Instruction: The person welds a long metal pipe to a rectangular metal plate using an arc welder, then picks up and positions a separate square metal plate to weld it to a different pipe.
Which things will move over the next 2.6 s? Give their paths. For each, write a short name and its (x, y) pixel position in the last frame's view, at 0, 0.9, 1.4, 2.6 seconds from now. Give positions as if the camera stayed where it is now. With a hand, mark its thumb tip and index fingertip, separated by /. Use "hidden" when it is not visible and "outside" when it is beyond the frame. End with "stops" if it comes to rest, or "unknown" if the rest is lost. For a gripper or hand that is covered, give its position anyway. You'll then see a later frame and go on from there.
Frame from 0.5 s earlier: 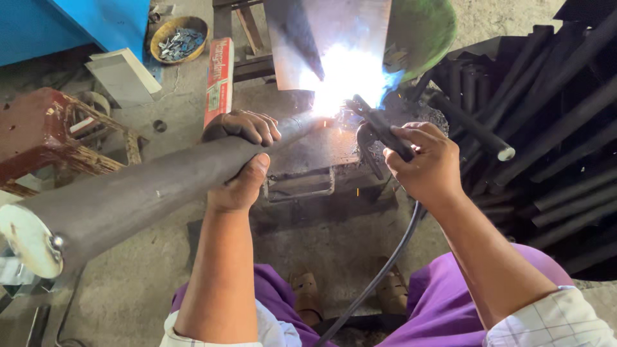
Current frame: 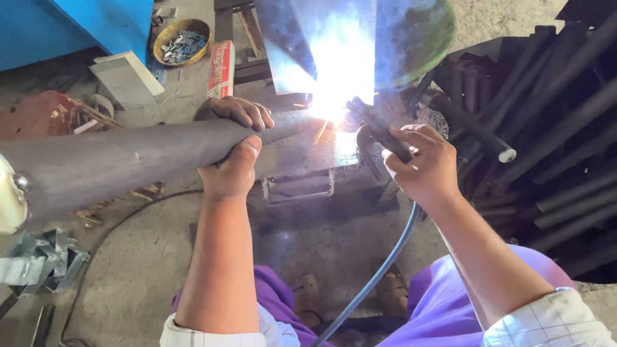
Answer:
long dark metal pipe: (154, 156) (149, 111) (153, 84) (149, 62)
rectangular metal plate: (321, 44) (295, 38) (286, 40) (281, 38)
welding electrode holder with cable: (384, 133) (381, 137) (381, 140) (369, 160)
left hand: (258, 140)/(241, 121) (226, 110)/(213, 94) (226, 86)/(210, 76) (225, 65)/(212, 64)
right hand: (387, 152)/(393, 130) (383, 156)/(390, 135) (386, 159)/(390, 137) (374, 175)/(379, 153)

